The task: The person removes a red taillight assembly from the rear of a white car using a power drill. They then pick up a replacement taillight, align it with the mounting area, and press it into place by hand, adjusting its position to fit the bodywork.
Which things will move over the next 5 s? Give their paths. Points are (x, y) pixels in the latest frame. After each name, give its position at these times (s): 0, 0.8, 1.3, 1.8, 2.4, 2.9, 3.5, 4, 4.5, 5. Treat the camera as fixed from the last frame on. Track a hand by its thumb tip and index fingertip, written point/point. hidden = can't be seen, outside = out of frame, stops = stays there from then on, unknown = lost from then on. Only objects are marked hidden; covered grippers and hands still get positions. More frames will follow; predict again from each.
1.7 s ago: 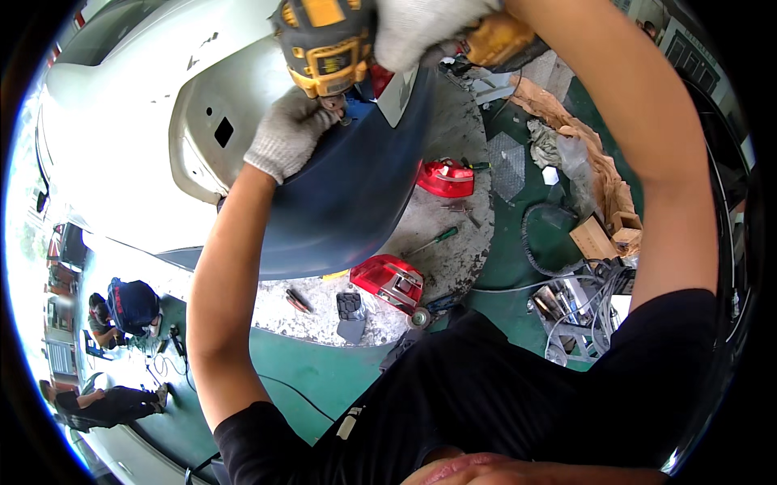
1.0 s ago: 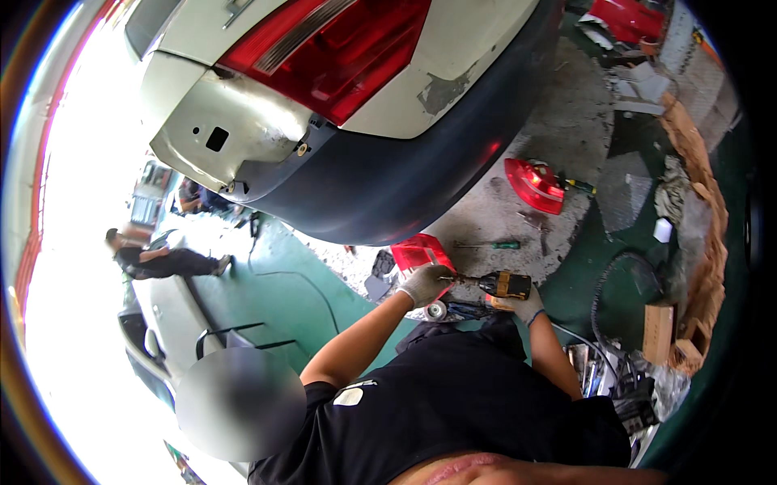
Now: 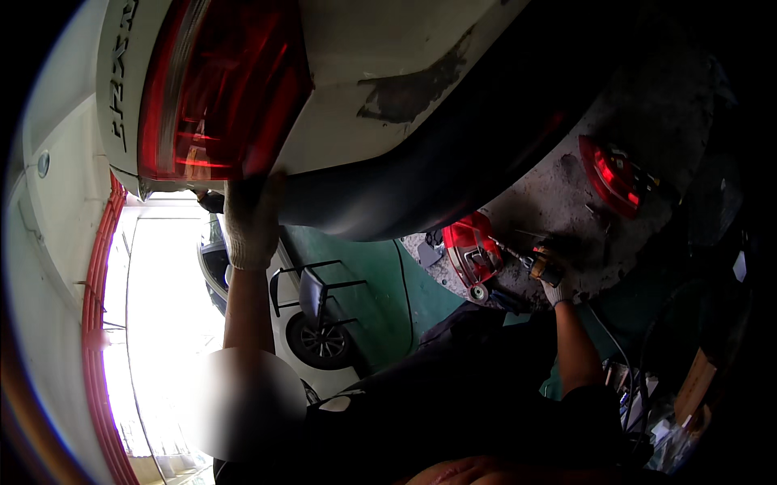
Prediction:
red outer taillight assembly with black trim: (611, 176) (616, 177) (606, 171) (604, 178) (599, 196) (594, 262) (388, 321) (364, 345) (370, 366) (379, 368)
left hand: (279, 169)/(262, 152) (267, 171)/(259, 155) (277, 176)/(256, 150) (273, 164)/(250, 139) (306, 166)/(263, 152) (456, 286)/(433, 247) (364, 319)/(426, 281) (355, 327)/(379, 315) (363, 353)/(386, 346) (362, 346)/(380, 337)
right hand: (551, 257)/(545, 249) (629, 212)/(645, 198) (616, 205)/(632, 178) (611, 213)/(623, 186) (598, 226)/(618, 198) (602, 316)/(636, 299) (423, 390)/(449, 358) (376, 389)/(389, 370) (558, 247)/(572, 234) (602, 224)/(606, 220)

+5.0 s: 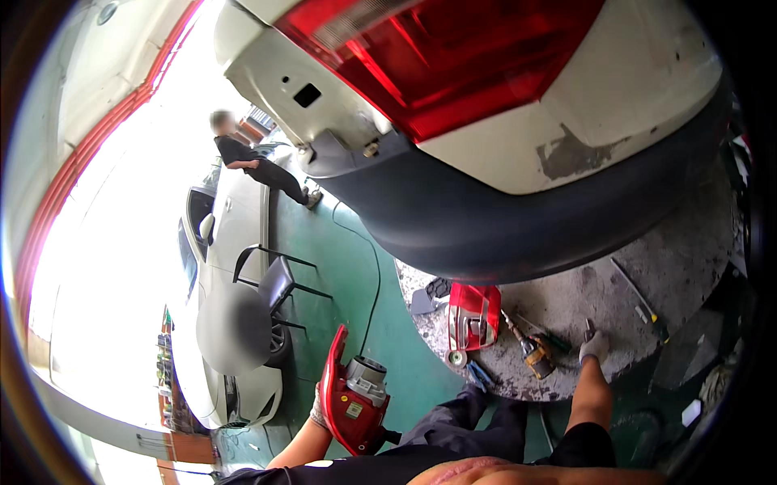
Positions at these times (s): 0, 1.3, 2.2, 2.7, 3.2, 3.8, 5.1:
red outer taillight assembly with black trim: (356, 400) (368, 348) (374, 334) (376, 334) (373, 335) (334, 332) (325, 353)
metal locking pliers: (590, 330) (589, 275) (545, 121) hidden hidden (566, 393) hidden
white car trunk lid: (534, 73) (534, 73) outside hidden hidden hidden hidden
left hand: (346, 372)/(365, 369) (351, 335)/(366, 318) (343, 319)/(362, 305) (345, 315)/(366, 305) (347, 317)/(374, 307) (298, 336)/(323, 309) (353, 341)/(383, 328)
right hand: (589, 339)/(594, 337) (603, 261)/(594, 229) (573, 91)/(558, 41) unknown

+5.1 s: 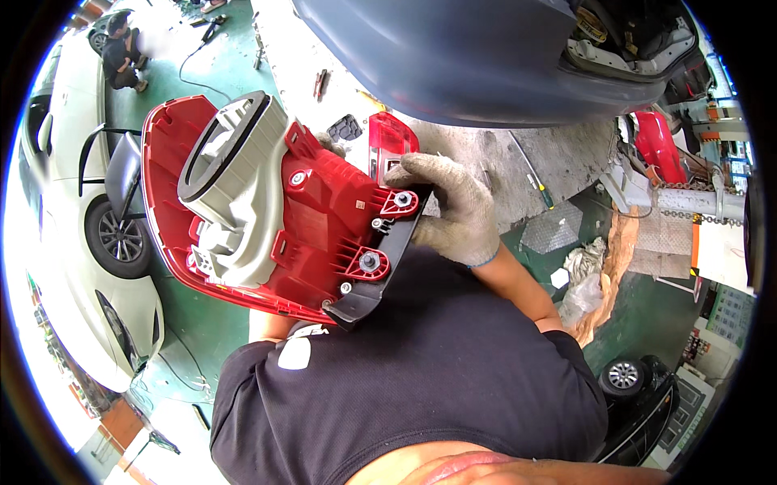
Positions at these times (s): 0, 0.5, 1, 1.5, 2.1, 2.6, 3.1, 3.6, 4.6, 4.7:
red outer taillight assembly with black trim: (282, 212) (270, 198) (256, 182) (326, 128) outside outside outside outside stops
left hand: (296, 191)/(320, 170) (281, 193)/(310, 177) (275, 170)/(300, 157) (267, 82)/(272, 54) outside outside outside outside outside outside
right hand: (389, 234)/(401, 163) (342, 216)/(346, 171) (345, 197)/(346, 160) (485, 154)/(485, 108) outside outside outside outside outside outside

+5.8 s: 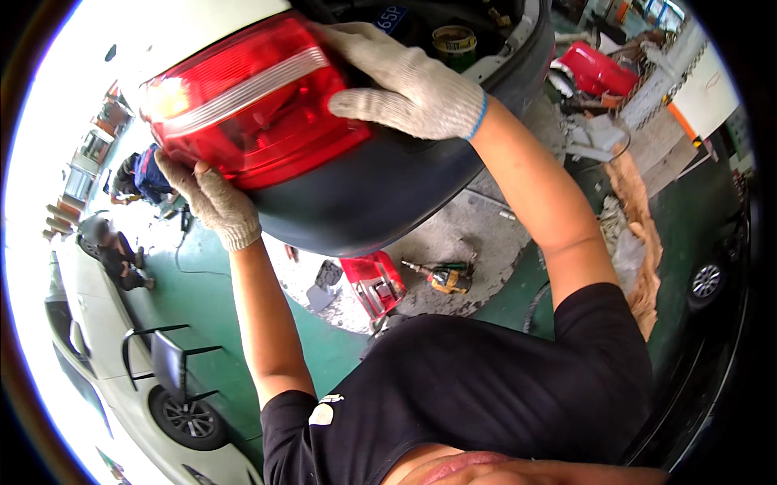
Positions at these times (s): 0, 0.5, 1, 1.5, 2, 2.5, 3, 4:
red outer taillight assembly with black trim: (253, 107) (239, 121) (245, 102) (274, 98) (263, 124) (260, 124) (253, 90) (279, 69)
left hand: (197, 161)/(159, 153) (162, 177)/(152, 150) (231, 110)/(132, 114) (312, 71)/(147, 67) (291, 69)/(139, 70) (274, 70)/(151, 63) (343, 51)/(154, 102) (319, 79)/(182, 126)
right hand: (332, 109)/(313, 27) (318, 108)/(290, 36) (323, 122)/(314, 39) (341, 140)/(327, 36) (340, 123)/(323, 96) (337, 122)/(323, 96) (357, 97)/(345, 85) outside

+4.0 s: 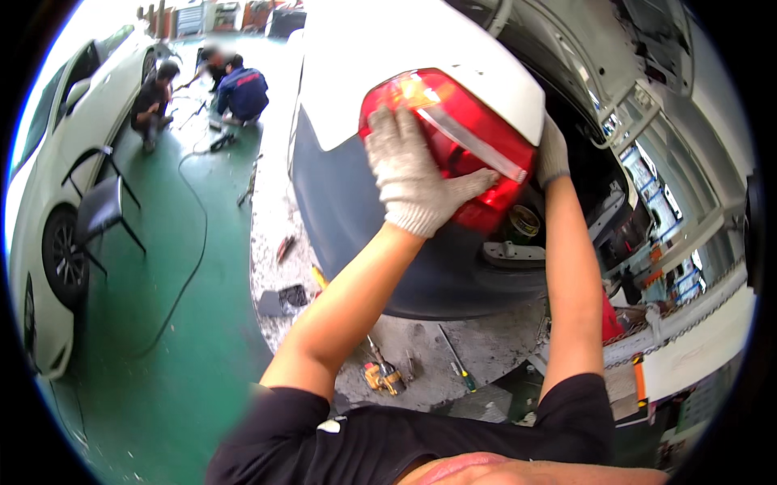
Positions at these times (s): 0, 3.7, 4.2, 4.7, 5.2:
red outer taillight assembly with black trim: (452, 143) (422, 149) (425, 148) (425, 150) (436, 147)
white car trunk lid: (613, 55) (569, 202) (522, 200) (535, 195) (535, 195)
left hand: (483, 176)/(398, 107) (438, 165)/(356, 102) (434, 149)/(367, 97) (437, 144)/(371, 94) (449, 156)/(372, 97)
right hand: (528, 114)/(519, 106) (638, 74)/(628, 81) (609, 140)/(605, 133) (488, 256)/(493, 243) (457, 235)/(460, 232)

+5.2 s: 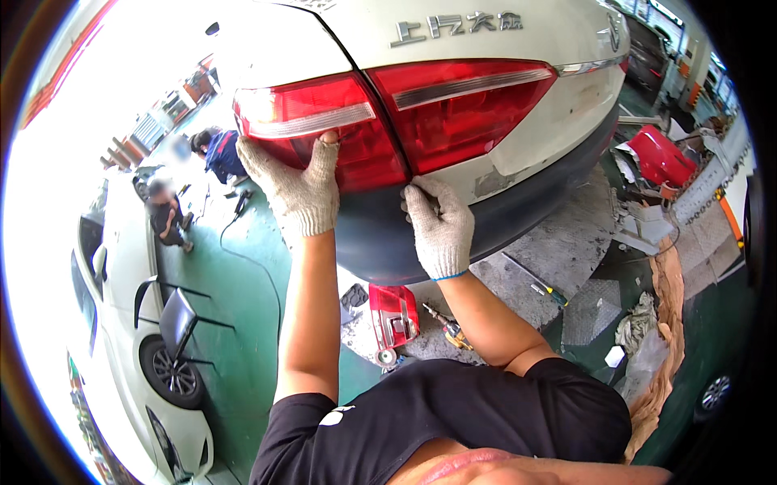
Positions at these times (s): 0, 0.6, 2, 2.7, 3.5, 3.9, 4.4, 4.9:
red outer taillight assembly with black trim: (321, 131) (320, 131) (305, 137) (316, 134) (317, 131) stops
left hand: (332, 132)/(241, 140) (336, 135)/(239, 138) (283, 130)/(232, 131) (297, 129)/(249, 128) (348, 135)/(242, 135) (348, 137)/(246, 137) (335, 138)/(241, 140) (320, 141)/(240, 141)
right hand: (407, 191)/(414, 183) (408, 188)/(417, 186) (380, 249)/(387, 219) (380, 190)/(371, 205) (416, 188)/(408, 191) (434, 190)/(430, 179) (422, 187)/(425, 179) (411, 193)/(416, 182)

